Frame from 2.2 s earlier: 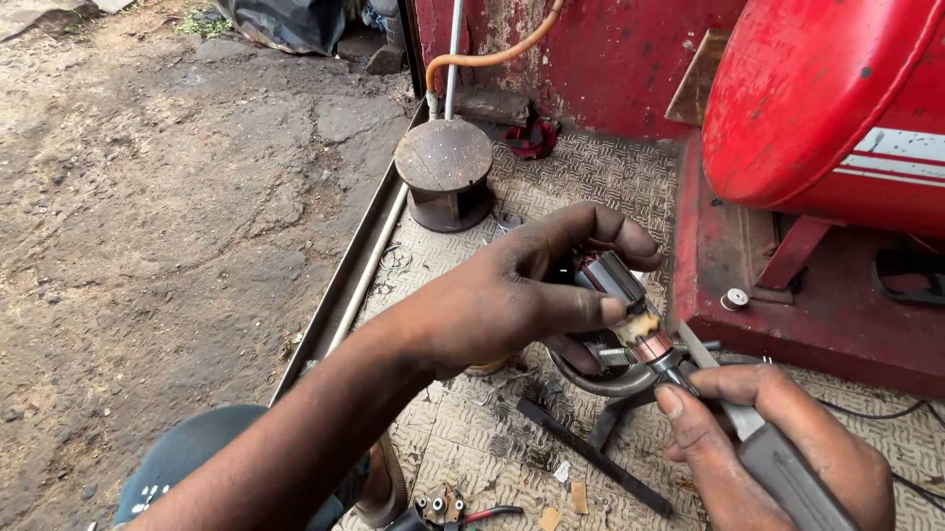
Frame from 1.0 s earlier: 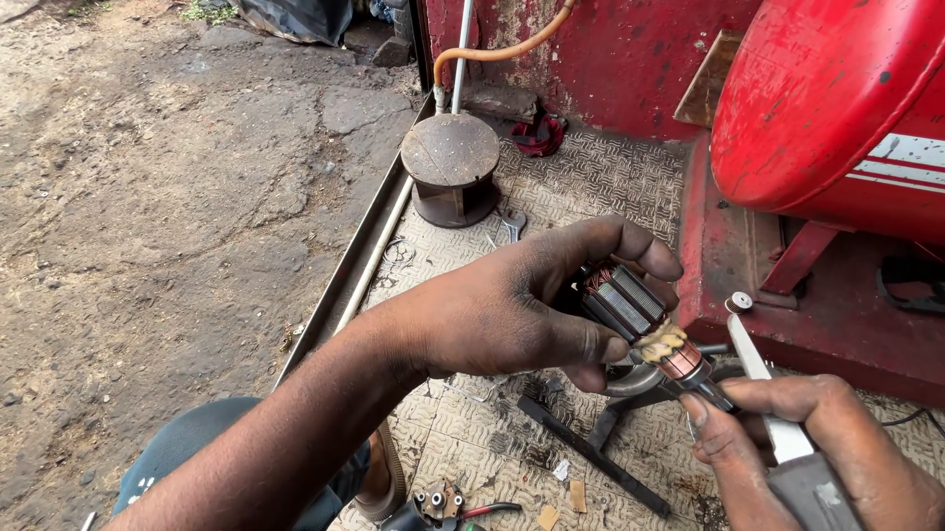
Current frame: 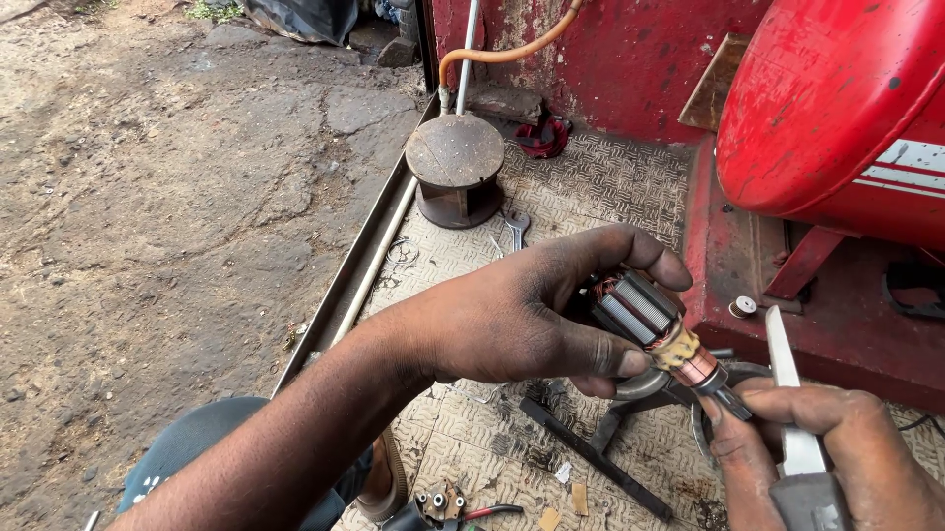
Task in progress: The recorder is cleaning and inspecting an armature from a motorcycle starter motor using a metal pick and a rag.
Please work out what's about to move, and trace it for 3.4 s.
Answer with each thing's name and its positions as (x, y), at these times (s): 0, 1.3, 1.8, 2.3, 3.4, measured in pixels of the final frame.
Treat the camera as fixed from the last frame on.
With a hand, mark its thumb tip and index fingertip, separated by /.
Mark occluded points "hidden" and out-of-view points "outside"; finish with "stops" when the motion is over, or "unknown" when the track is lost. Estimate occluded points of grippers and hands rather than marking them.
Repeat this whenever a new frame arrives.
starter motor armature with copper windings: (651, 322) (661, 282) (641, 337) (653, 368) (653, 364)
metal blade pick with dark handle: (803, 463) (738, 458) (755, 400) (745, 381) (740, 376)
left hand: (646, 362)/(680, 279) (638, 283)/(667, 215) (626, 270)/(694, 322) (652, 306)/(697, 363) (647, 298)/(711, 367)
right hand: (732, 404)/(767, 392) (698, 415)/(746, 382) (762, 418)/(772, 354) (765, 396)/(757, 367) (746, 435)/(738, 377)

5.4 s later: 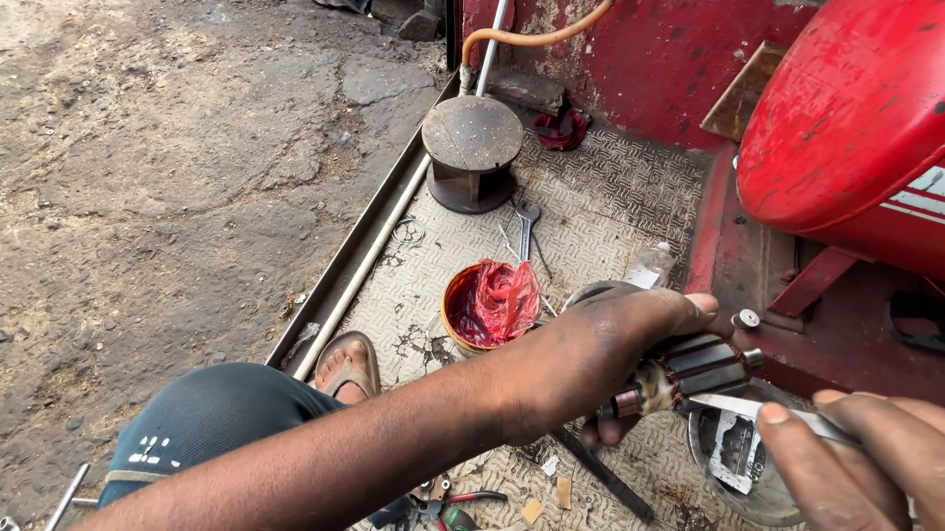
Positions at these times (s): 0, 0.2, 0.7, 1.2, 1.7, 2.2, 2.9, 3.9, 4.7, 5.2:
starter motor armature with copper windings: (682, 376) (678, 383) (680, 380) (677, 387) (667, 390) (680, 386) (674, 408) (658, 404) (658, 400) (678, 383)
metal blade pick with dark handle: (805, 422) (787, 428) (869, 403) (817, 423) (762, 428) (808, 415) (809, 430) (821, 419) (836, 420) (784, 387)
left hand: (699, 295)/(735, 363) (701, 300)/(722, 380) (694, 292)/(716, 375) (697, 306)/(698, 398) (669, 348)/(696, 387) (688, 307)/(711, 366) (686, 322)/(718, 393) (674, 303)/(692, 391) (678, 313)/(703, 387) (689, 301)/(714, 354)
right hand: (775, 474)/(762, 416) (769, 457)/(744, 422) (798, 481)/(801, 400) (777, 476)/(765, 413) (738, 473)/(729, 417) (773, 483)/(797, 402) (780, 499)/(767, 420) (781, 454)/(784, 410) (772, 475)/(794, 418) (768, 442)/(807, 402)

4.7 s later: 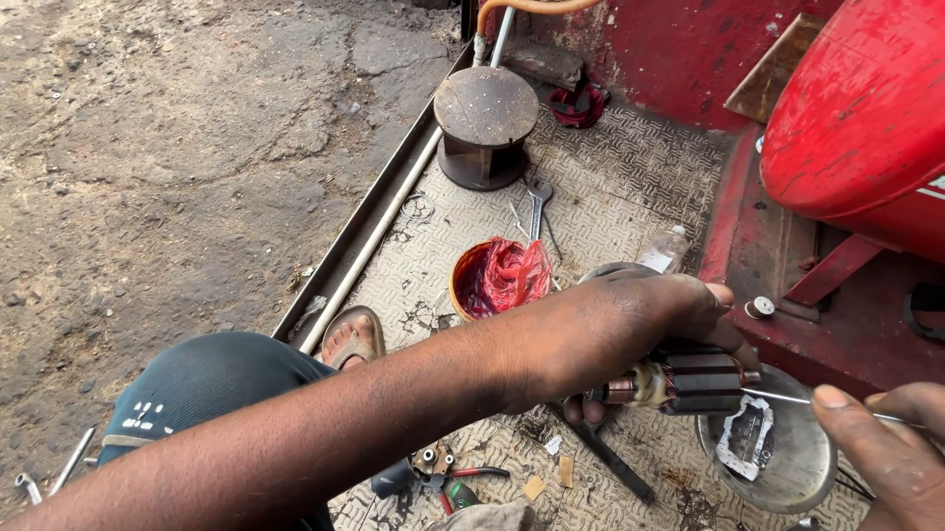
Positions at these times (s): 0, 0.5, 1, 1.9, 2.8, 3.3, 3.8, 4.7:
starter motor armature with copper windings: (685, 383) (707, 367) (707, 352) (707, 361) (698, 364) (692, 356) (695, 356) (677, 308)
metal blade pick with dark handle: (864, 413) (814, 377) (745, 380) (718, 376) (727, 373) (724, 372) (725, 374) (695, 449)
left hand: (714, 293)/(732, 373) (727, 281)/(747, 339) (724, 255)/(739, 334) (733, 268)/(701, 367) (726, 254)/(722, 357) (694, 252)/(730, 354) (689, 250)/(742, 347) (694, 224)/(735, 308)
right hand: (789, 465)/(819, 409) (792, 432)/(839, 393) (739, 424)/(762, 399) (721, 437)/(724, 400) (727, 431)/(741, 398) (715, 444)/(724, 398) (713, 443)/(726, 397) (704, 448)/(692, 410)

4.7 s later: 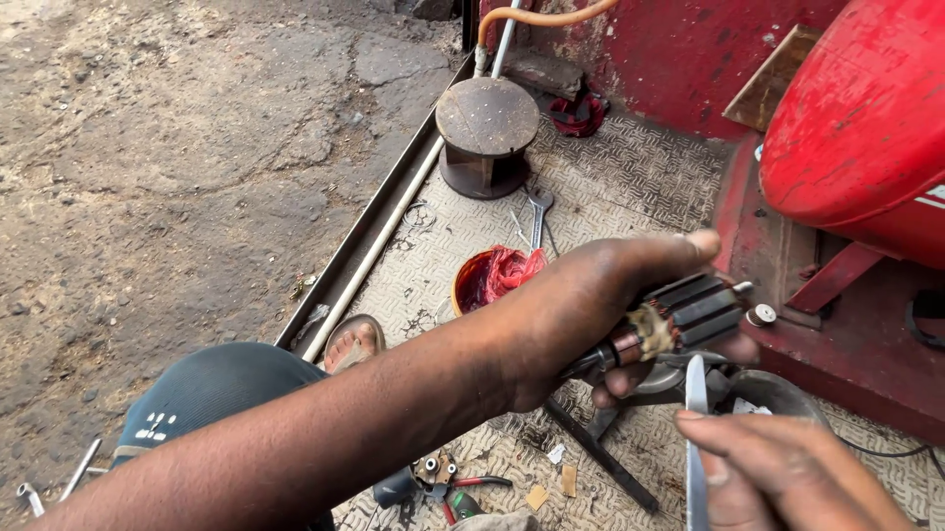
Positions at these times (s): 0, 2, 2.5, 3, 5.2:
starter motor armature with copper windings: (678, 319) hidden hidden (638, 288) (722, 379)

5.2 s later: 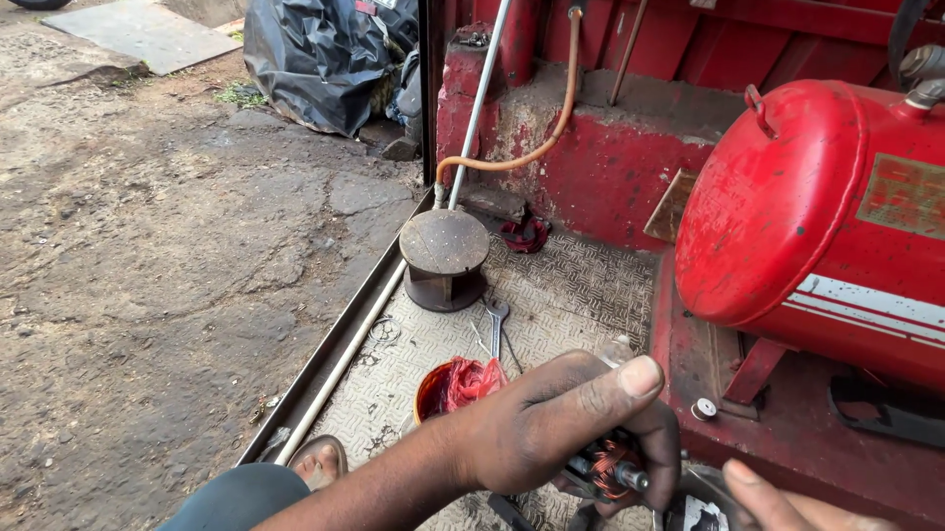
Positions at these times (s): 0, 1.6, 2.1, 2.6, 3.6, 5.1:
starter motor armature with copper windings: (602, 462) (619, 487) (601, 501) (587, 484) (603, 500) (633, 438)
metal blade pick with dark handle: hidden (650, 524) (682, 530) outside outside hidden
left hand: (643, 359)/(643, 510) (662, 426)/(649, 485) (640, 389)/(637, 529) (620, 372)/(625, 516) (666, 400)/(640, 514) (643, 396)/(628, 395)

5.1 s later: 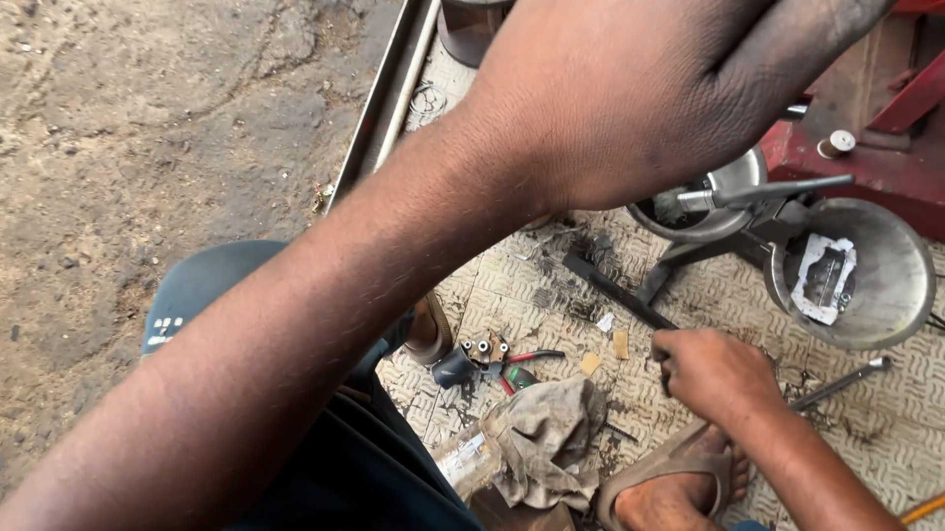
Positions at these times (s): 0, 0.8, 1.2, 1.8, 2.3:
dirty beige rag: (542, 438) (542, 438) (542, 438) (529, 419) (542, 416)
left hand: outside/(792, 38) (756, 118)/(739, 125) (787, 109)/(753, 104) (770, 103)/(718, 88) (879, 134)/(765, 163)
right hand: (669, 379)/(658, 370) (738, 459)/(725, 426) (743, 454)/(718, 440) (550, 412)/(547, 387) (545, 386)/(573, 343)

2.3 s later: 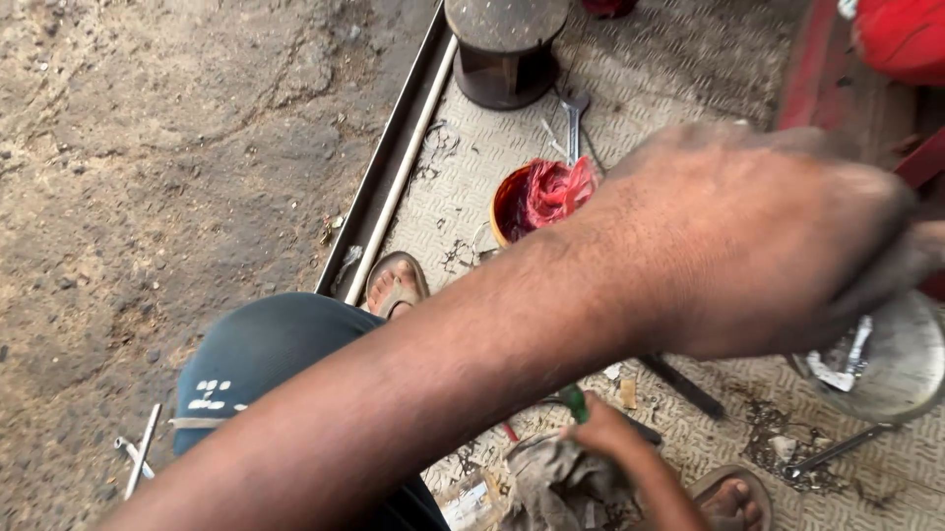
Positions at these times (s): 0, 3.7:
dirty beige rag: (564, 484) (570, 435)
left hand: outside/(817, 248) (935, 415)/outside
right hand: (553, 435)/(582, 389) outside/(925, 348)

